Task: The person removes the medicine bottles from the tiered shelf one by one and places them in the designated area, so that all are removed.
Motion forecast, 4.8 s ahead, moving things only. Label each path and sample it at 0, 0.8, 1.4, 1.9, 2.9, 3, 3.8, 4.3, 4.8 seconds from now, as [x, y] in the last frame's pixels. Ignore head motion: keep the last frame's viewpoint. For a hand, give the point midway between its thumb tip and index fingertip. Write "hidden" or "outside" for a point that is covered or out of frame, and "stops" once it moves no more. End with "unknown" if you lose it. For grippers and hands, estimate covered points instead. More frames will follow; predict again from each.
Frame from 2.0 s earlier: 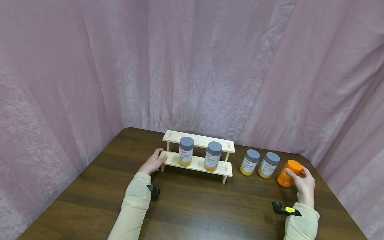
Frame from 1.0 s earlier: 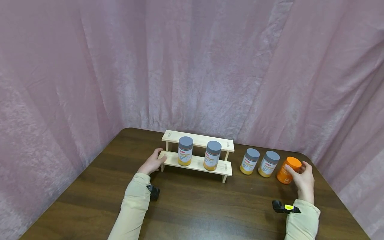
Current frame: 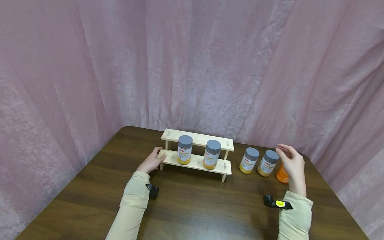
right hand: [274, 146] [264, 142] [249, 142] [237, 142] [225, 143] [224, 144] [218, 147] [213, 148] [213, 147]

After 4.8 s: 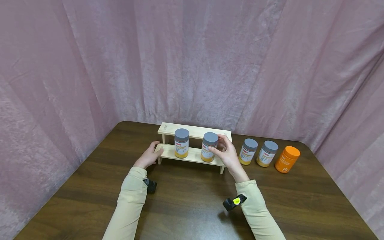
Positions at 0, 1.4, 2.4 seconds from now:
gray-capped white and yellow bottle: [209, 147] [230, 143] [248, 150]
right hand: [210, 141] [232, 136] [251, 144]

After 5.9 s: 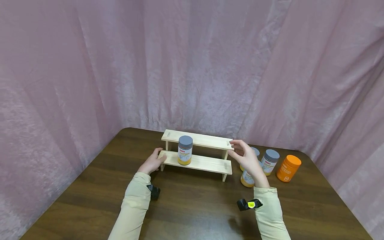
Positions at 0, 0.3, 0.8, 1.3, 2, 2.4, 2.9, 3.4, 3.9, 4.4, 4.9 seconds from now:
gray-capped white and yellow bottle: [185, 150] [185, 150] [185, 150] [185, 150] [185, 150] [185, 150] [186, 151] [188, 151] [194, 149] [203, 148] [214, 155]
right hand: [227, 146] [221, 145] [213, 142] [197, 139] [186, 142] [185, 143] [184, 144] [186, 145] [192, 142] [201, 142] [212, 148]

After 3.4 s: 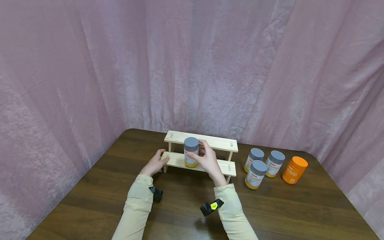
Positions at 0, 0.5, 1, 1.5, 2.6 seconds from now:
gray-capped white and yellow bottle: [191, 152] [197, 150] [206, 149] [217, 156] [256, 151]
right hand: [189, 146] [196, 144] [204, 143] [215, 149] [257, 144]

